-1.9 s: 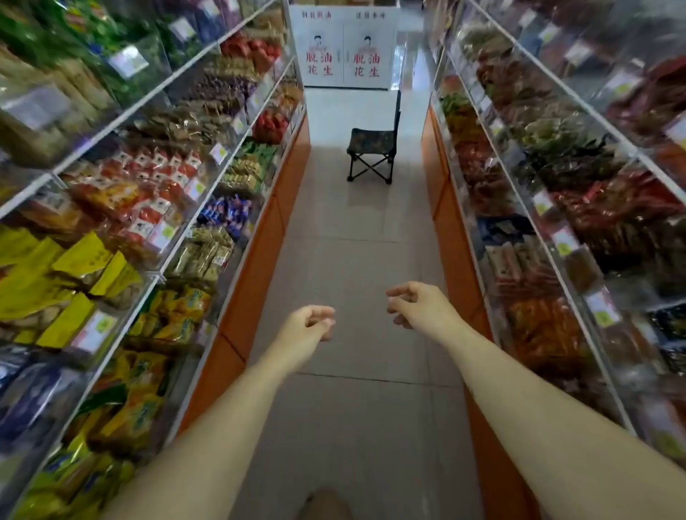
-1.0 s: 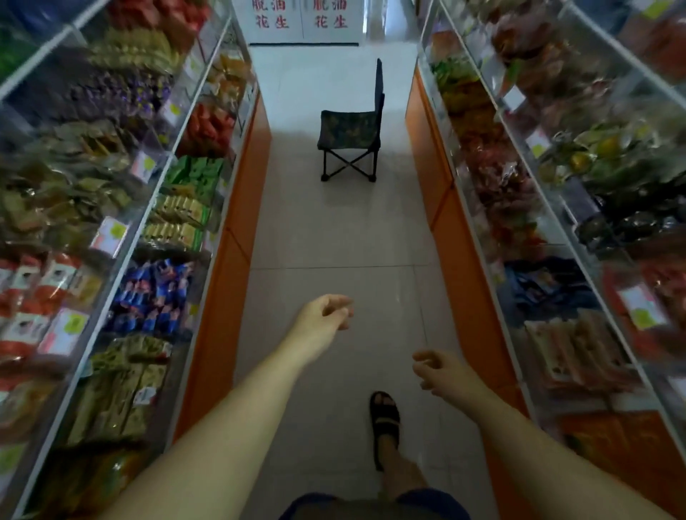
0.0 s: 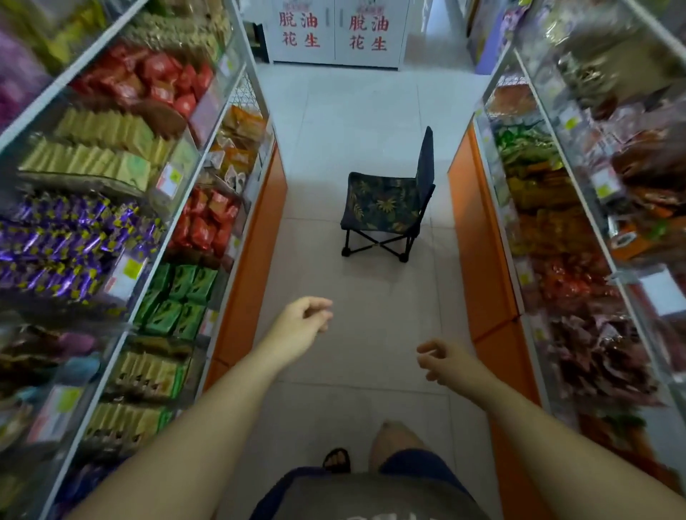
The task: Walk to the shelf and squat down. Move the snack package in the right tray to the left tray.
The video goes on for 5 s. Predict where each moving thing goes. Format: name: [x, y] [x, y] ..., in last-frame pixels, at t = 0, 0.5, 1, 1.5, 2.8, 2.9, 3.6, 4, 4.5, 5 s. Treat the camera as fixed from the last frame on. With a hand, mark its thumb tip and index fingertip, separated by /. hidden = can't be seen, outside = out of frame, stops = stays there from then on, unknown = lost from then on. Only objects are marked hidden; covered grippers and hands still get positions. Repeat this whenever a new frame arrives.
white and pink dried bayberry packet: hidden hidden hidden hidden [231, 150] [231, 150] [231, 150] [236, 153] [227, 127] [232, 117]
white and pink dried bayberry packet: hidden hidden hidden hidden [229, 174] [229, 174] [233, 177] [232, 182] [233, 175] [245, 126]
left hand: [324, 310]/[332, 301] [332, 186]/[337, 184] [270, 142]/[275, 140] [257, 62]/[262, 59] [248, 167]/[246, 169] [249, 167]/[247, 168] [240, 178]/[226, 171] [238, 176]/[225, 174] [236, 166]/[234, 173] [250, 117]/[244, 120]
right hand: [418, 353]/[415, 349] [396, 183]/[394, 187] [327, 103]/[327, 109] [309, 83]/[310, 89] [245, 143]/[241, 146] [246, 145]/[241, 145] [247, 141]/[238, 141] [231, 148]/[224, 149] [234, 116]/[228, 112] [246, 119]/[238, 117]

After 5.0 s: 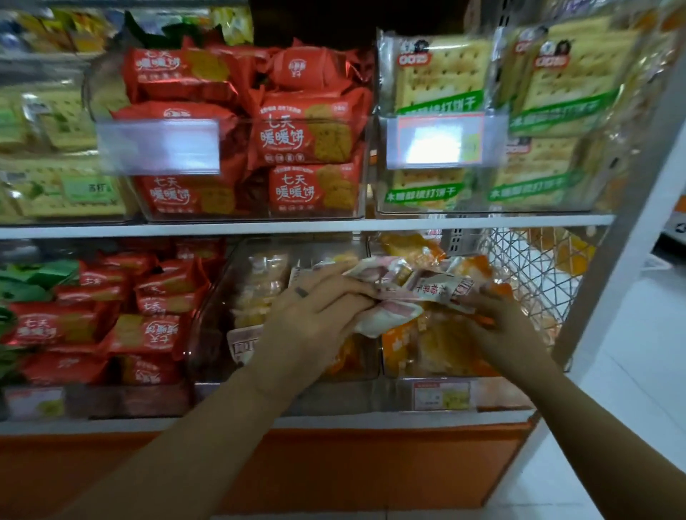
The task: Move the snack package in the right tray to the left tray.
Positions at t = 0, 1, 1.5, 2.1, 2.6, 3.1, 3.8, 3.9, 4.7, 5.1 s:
white and pink dried bayberry packet: [384, 311] [416, 270] [407, 271] [407, 271] [407, 271] [407, 271] hidden hidden hidden hidden
yellow cake in clear wrapper: [445, 341] [445, 341] [425, 348] [375, 304] [262, 290] [254, 270] [263, 275] [262, 274] [269, 277] [266, 278]
white and pink dried bayberry packet: [305, 277] [305, 277] [305, 277] [305, 277] [305, 277] [305, 277] [329, 269] [361, 263] [436, 275] [436, 275]
left hand: [371, 298]/[367, 291] [418, 318]/[429, 274] [381, 362]/[391, 331] [286, 325]/[297, 314] [190, 305]/[201, 291] [263, 308]/[261, 262] [258, 312]/[269, 276] [261, 319]/[272, 282] [243, 351]/[261, 318] [230, 325]/[266, 300]
right hand: [451, 314]/[450, 297] [455, 378]/[458, 321] [450, 356]/[455, 341] [409, 313]/[408, 304] [285, 270]/[280, 266] [273, 264]/[269, 265] [353, 275]/[326, 254] [383, 269]/[362, 246] [313, 324]/[312, 303] [326, 320]/[318, 307]

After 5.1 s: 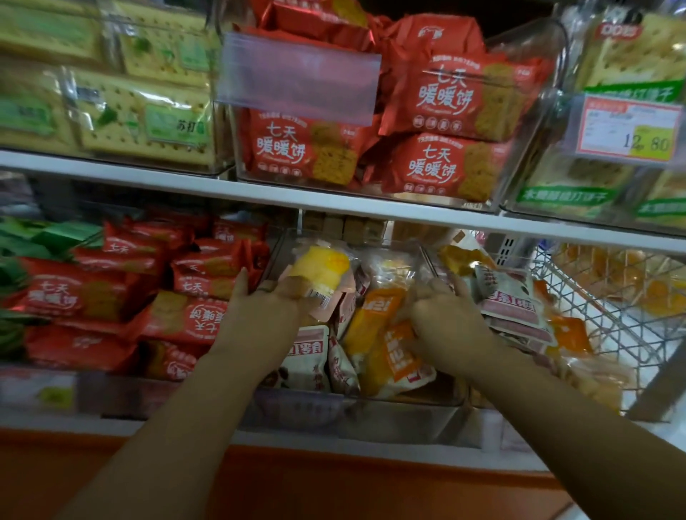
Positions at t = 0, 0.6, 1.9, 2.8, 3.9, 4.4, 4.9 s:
pair of white and pink bayberry packets: [313, 359] [313, 359] [313, 353] [376, 326] [484, 333] [587, 309] [567, 299]
left hand: [281, 321]/[324, 298] [291, 313]/[323, 299] [301, 388]/[296, 390] [312, 387]/[292, 399] [354, 379]/[359, 378] [471, 321]/[451, 317] [500, 310]/[546, 284]
right hand: [398, 330]/[385, 313] [314, 357]/[305, 321] [326, 360]/[322, 337] [393, 315]/[392, 308] [503, 329]/[508, 329] [596, 323]/[596, 319] [572, 303]/[574, 310]

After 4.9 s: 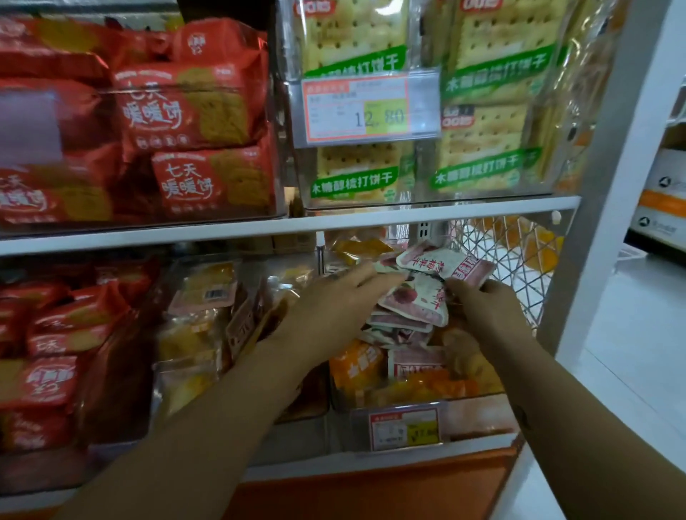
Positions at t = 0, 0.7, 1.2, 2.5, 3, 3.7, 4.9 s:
pair of white and pink bayberry packets: [431, 279] [455, 302] [448, 314] [448, 314] [448, 314] [448, 314] hidden
clear and orange snack packet: [472, 362] [472, 362] [476, 357] [489, 349] [142, 372] [259, 347] [248, 384]
white and pink dried bayberry packet: hidden hidden hidden hidden [236, 416] [268, 387] [399, 284]
left hand: [368, 304]/[404, 268] [387, 336]/[396, 281] [397, 334]/[408, 280] [371, 337]/[379, 283] [71, 345]/[87, 319] [278, 388]/[294, 347] [229, 374]/[246, 347]
right hand: [445, 279]/[446, 287] [483, 320]/[474, 295] [452, 356]/[463, 305] [489, 349]/[484, 305] [166, 353]/[181, 309] [312, 390]/[301, 370] [410, 300]/[418, 297]

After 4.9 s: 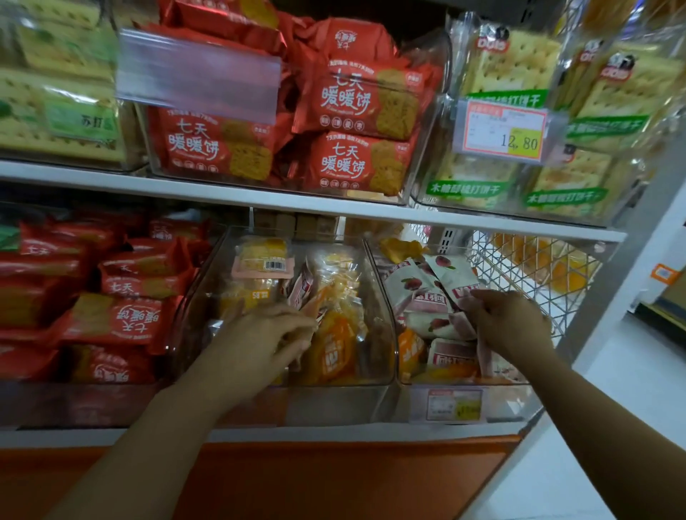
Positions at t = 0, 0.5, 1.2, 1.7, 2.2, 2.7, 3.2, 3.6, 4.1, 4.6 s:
white and pink dried bayberry packet: [456, 283] [468, 291] [468, 291] [468, 291] [468, 291] [468, 291] [468, 291] [468, 291] [468, 291] hidden
white and pink dried bayberry packet: hidden [302, 329] [303, 347] [305, 356] [351, 294] [433, 271] [439, 266] [439, 266] [439, 266] hidden
bunch of white and pink bayberry packets: [300, 289] [300, 289] [300, 289] [300, 289] [300, 289] [300, 289] [300, 289] [290, 304] [296, 291] [364, 288]
left hand: [311, 338]/[324, 317] [273, 327]/[284, 305] [283, 312]/[291, 301] [286, 316]/[296, 300] [285, 325]/[297, 315] [315, 326]/[324, 324] [265, 301]/[275, 305] [233, 294]/[246, 290] [241, 297]/[254, 287] [368, 371]/[355, 278]
right hand: [462, 298]/[463, 297] [319, 313]/[304, 295] [308, 314]/[316, 312] [309, 331]/[316, 318] [364, 282]/[350, 274] [440, 262]/[452, 267] [302, 291]/[301, 266] [282, 275]/[285, 272] [308, 270]/[304, 280] [397, 273]/[393, 279]

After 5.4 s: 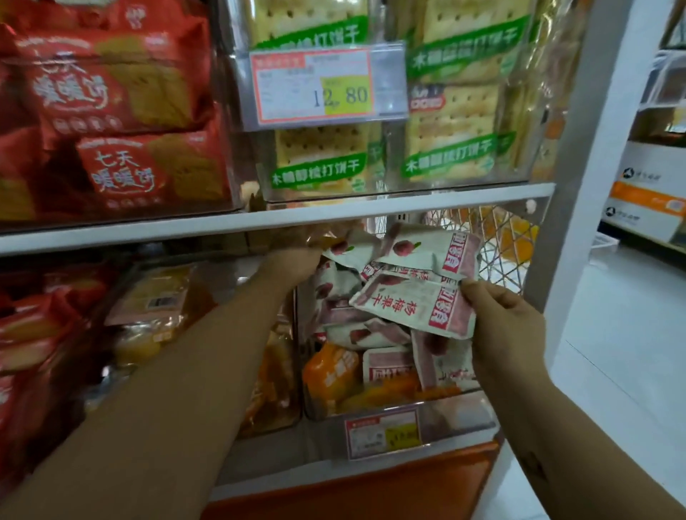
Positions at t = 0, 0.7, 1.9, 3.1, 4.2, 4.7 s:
bunch of white and pink bayberry packets: [418, 279] [408, 278] [387, 304] [375, 306] [363, 315] [365, 297]
yellow-orange snack packet: [322, 238] [229, 259] hidden hidden hidden hidden
orange snack packet: hidden hidden [429, 262] [427, 232] [239, 306] hidden
left hand: [327, 236]/[312, 234] [183, 272]/[183, 266] [381, 378]/[386, 283] [388, 363]/[383, 278] [240, 304]/[234, 281] [328, 392]/[312, 365]
right hand: [464, 279]/[456, 287] [452, 279]/[442, 286] [415, 325]/[417, 300] [437, 231]/[430, 227] [367, 366]/[361, 320] [378, 323]/[379, 302]

